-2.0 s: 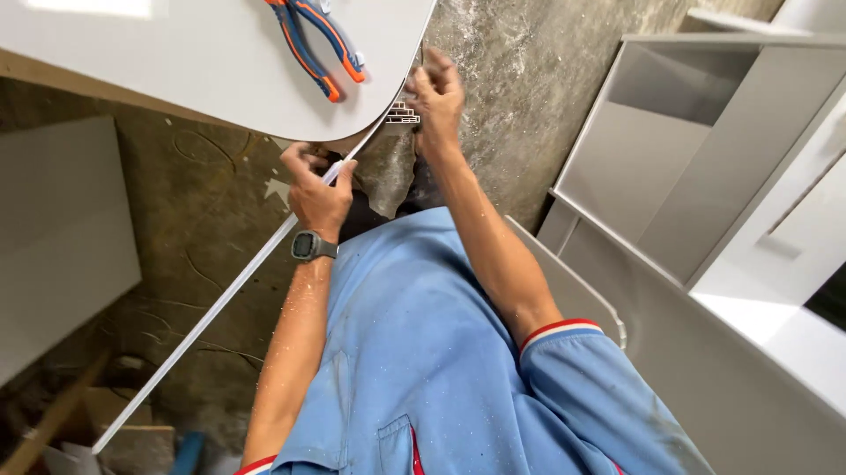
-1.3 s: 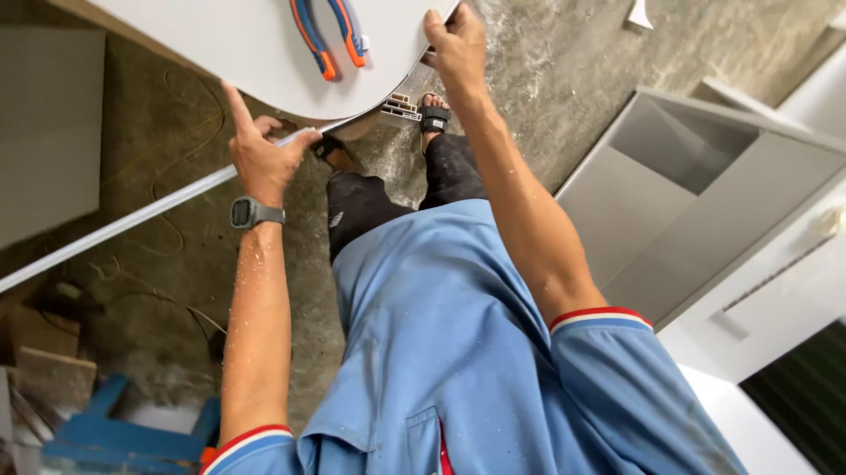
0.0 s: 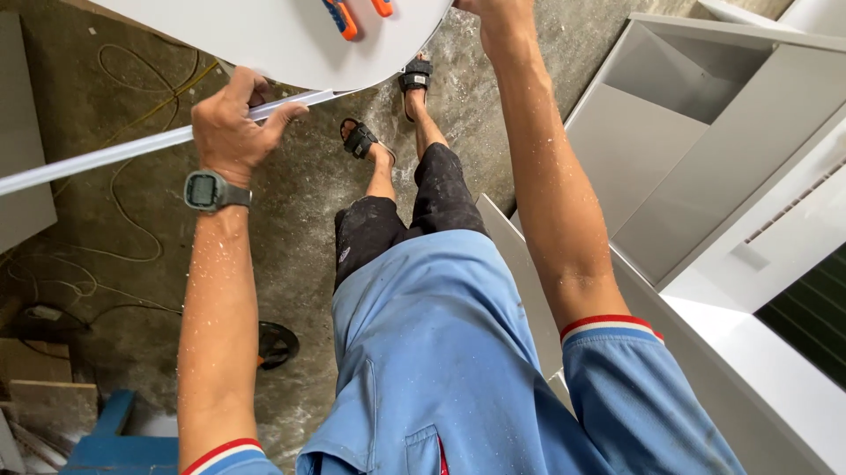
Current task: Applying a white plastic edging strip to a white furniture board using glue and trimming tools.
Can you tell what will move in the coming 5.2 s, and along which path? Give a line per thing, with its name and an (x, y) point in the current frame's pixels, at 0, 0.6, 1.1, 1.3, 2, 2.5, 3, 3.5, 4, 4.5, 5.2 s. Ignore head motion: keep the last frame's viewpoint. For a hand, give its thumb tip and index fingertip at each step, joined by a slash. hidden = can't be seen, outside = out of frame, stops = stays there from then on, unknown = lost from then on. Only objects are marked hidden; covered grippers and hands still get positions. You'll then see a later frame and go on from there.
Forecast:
long white plastic edging strip: (165, 140) (169, 151) (170, 149) (161, 137) (139, 105) (77, 82) (39, 70) (28, 70) (21, 61) (36, 45) (147, 72)
left hand: (301, 104)/(267, 91) (307, 105)/(282, 115) (308, 101)/(256, 52) (308, 102)/(274, 41) (289, 104)/(280, 50) (278, 76)/(266, 18) (268, 68)/(270, 15) (261, 63)/(272, 15) (264, 61)/(270, 7) (267, 60)/(278, 10) (297, 40)/(341, 21)

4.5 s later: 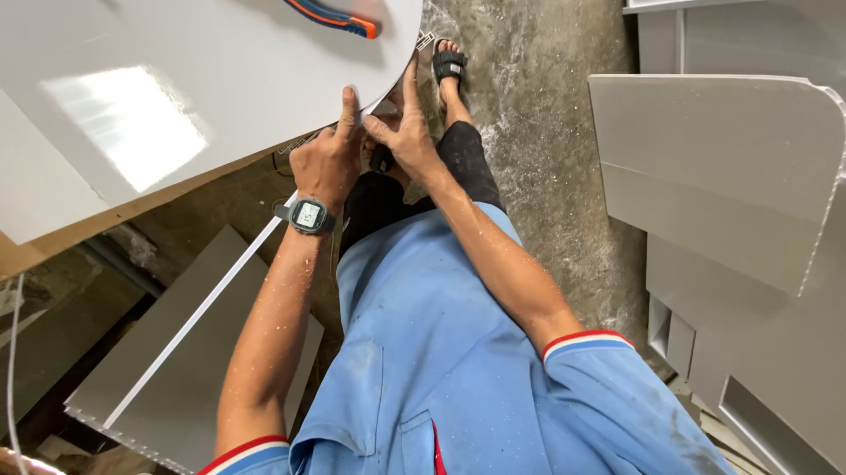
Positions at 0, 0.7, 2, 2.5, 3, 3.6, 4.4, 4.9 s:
long white plastic edging strip: (262, 237) (310, 211) (228, 255) (248, 221) (250, 219) (249, 225) (257, 213) (260, 206)
left hand: (363, 131)/(347, 87) (370, 97)/(385, 52) (404, 46)/(381, 8) (401, 39)/outside (399, 42)/outside (400, 37)/outside (386, 57)/outside (387, 50)/outside
right hand: (360, 119)/(412, 53) (366, 117)/(407, 79) (368, 121)/(378, 88) outside outside outside (393, 8)/outside outside

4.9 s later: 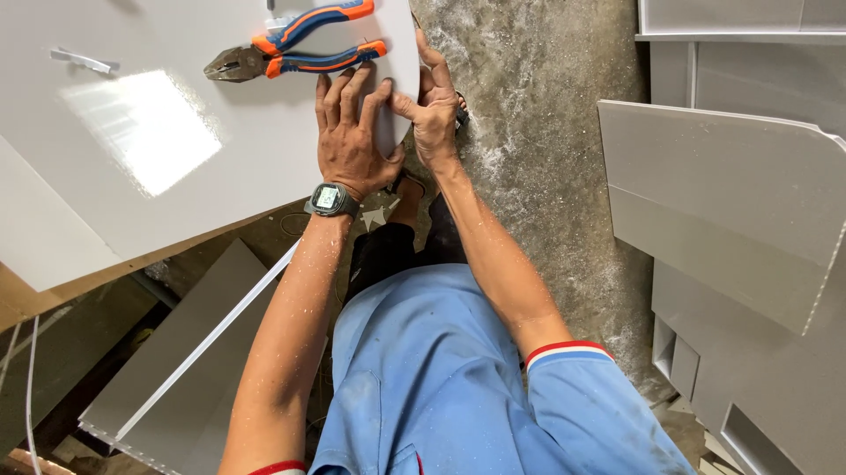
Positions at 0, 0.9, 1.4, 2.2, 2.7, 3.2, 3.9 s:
long white plastic edging strip: (274, 272) (286, 269) (290, 262) (291, 257) (314, 254) (343, 266) (274, 270)
left hand: (393, 146)/(387, 82) (393, 143)/(382, 80) (393, 144)/(381, 82) (396, 141)/(383, 77) (413, 128)/(393, 64) (451, 141)/(434, 81) (438, 124)/(426, 61)
right hand: (388, 97)/(416, 38) (389, 95)/(410, 39) (390, 88)/(409, 45) (394, 88)/(411, 45) (421, 81)/(434, 68) outside outside

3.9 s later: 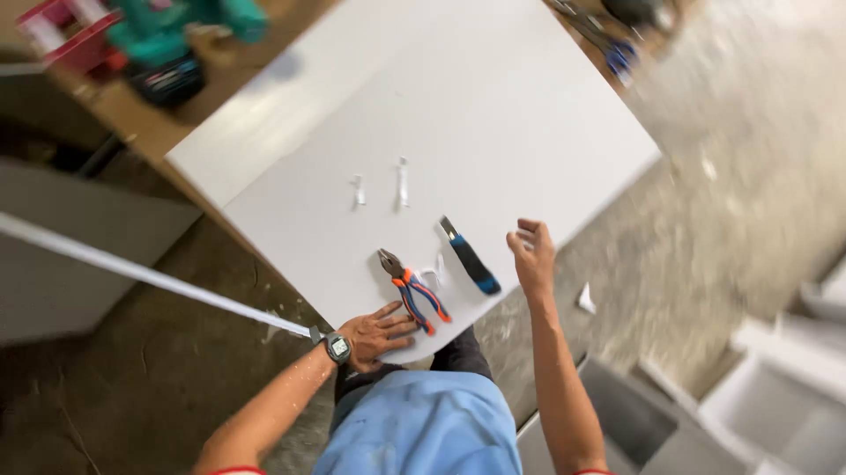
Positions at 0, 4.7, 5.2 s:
white glue squeeze bottle with thin nozzle: hidden (26, 177) (311, 357)
right hand: (508, 232)/(518, 221) (24, 204)/(44, 156) (306, 360)/(325, 347)

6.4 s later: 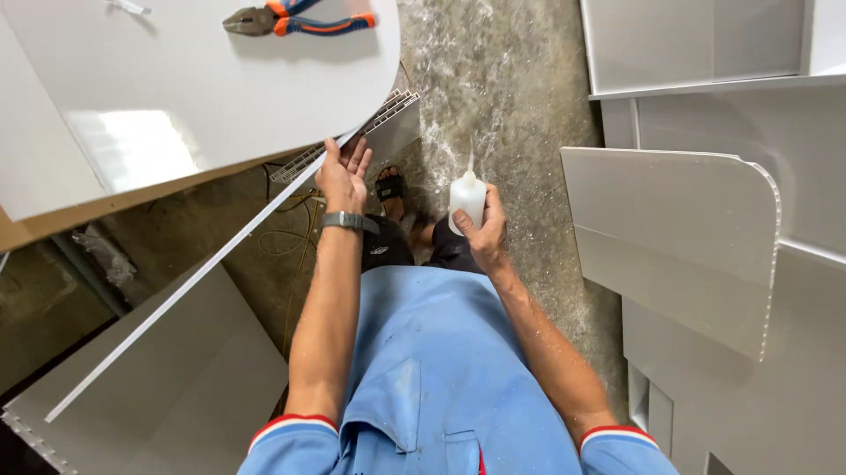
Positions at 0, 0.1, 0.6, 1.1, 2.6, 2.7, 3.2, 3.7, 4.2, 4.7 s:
long white plastic edging strip: (238, 237) (234, 242) (245, 251) (305, 272) (251, 257) (246, 241) (239, 212) (247, 211) (241, 210) (143, 246)
white glue squeeze bottle with thin nozzle: (467, 202) (465, 188) (459, 128) (455, 118) (452, 121) (452, 121) (451, 122) (449, 123) (448, 117) (308, 74)
left hand: (325, 138)/(342, 140) (326, 145)/(343, 145) (327, 153)/(336, 151) (351, 171)/(354, 168) (334, 142)/(337, 148) (330, 139)/(331, 145) (295, 147)/(294, 149) (121, 198)/(132, 223) (92, 181)/(131, 209) (176, 184)/(109, 198)
right hand: (453, 212)/(467, 188) (454, 193)/(466, 172) (447, 123)/(459, 110) (444, 114)/(453, 105) (442, 118)/(448, 107) (441, 119)/(447, 106) (442, 117)/(447, 106) (437, 116)/(445, 109) (438, 111)/(445, 103) (291, 92)/(299, 42)

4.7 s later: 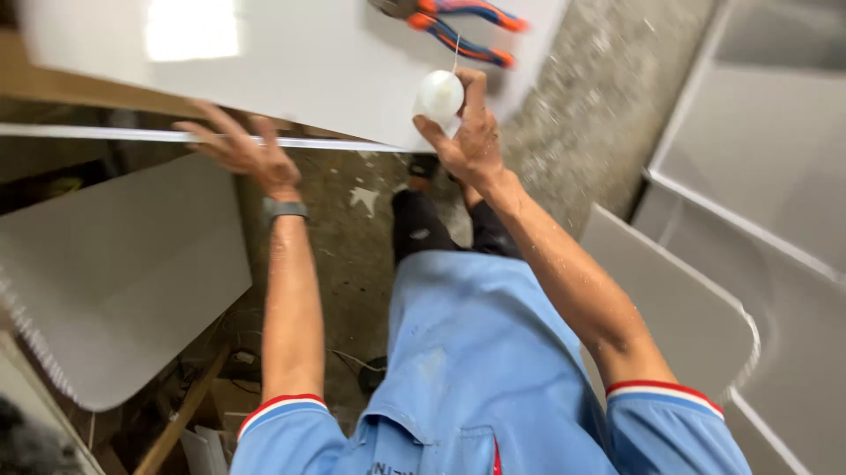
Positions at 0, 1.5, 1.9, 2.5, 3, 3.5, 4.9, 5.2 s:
long white plastic edging strip: (198, 137) (265, 73) (408, 104) (391, 132) (376, 131) (377, 141) (383, 149) (385, 148)
white glue squeeze bottle with thin nozzle: (439, 100) outside stops
left hand: (264, 122)/(198, 104) (529, 59)/(582, 46) (560, 50)/(607, 48) (568, 49)/(594, 67) (576, 60)/(588, 76) (572, 46)/(610, 57) (550, 115)/(600, 76) (581, 102)/(609, 65)
right hand: (418, 119)/(451, 79) (430, 113)/(477, 128) (440, 111)/(480, 127) (454, 124)/(483, 128) (446, 119)/(474, 123) (445, 127)/(472, 130) stops

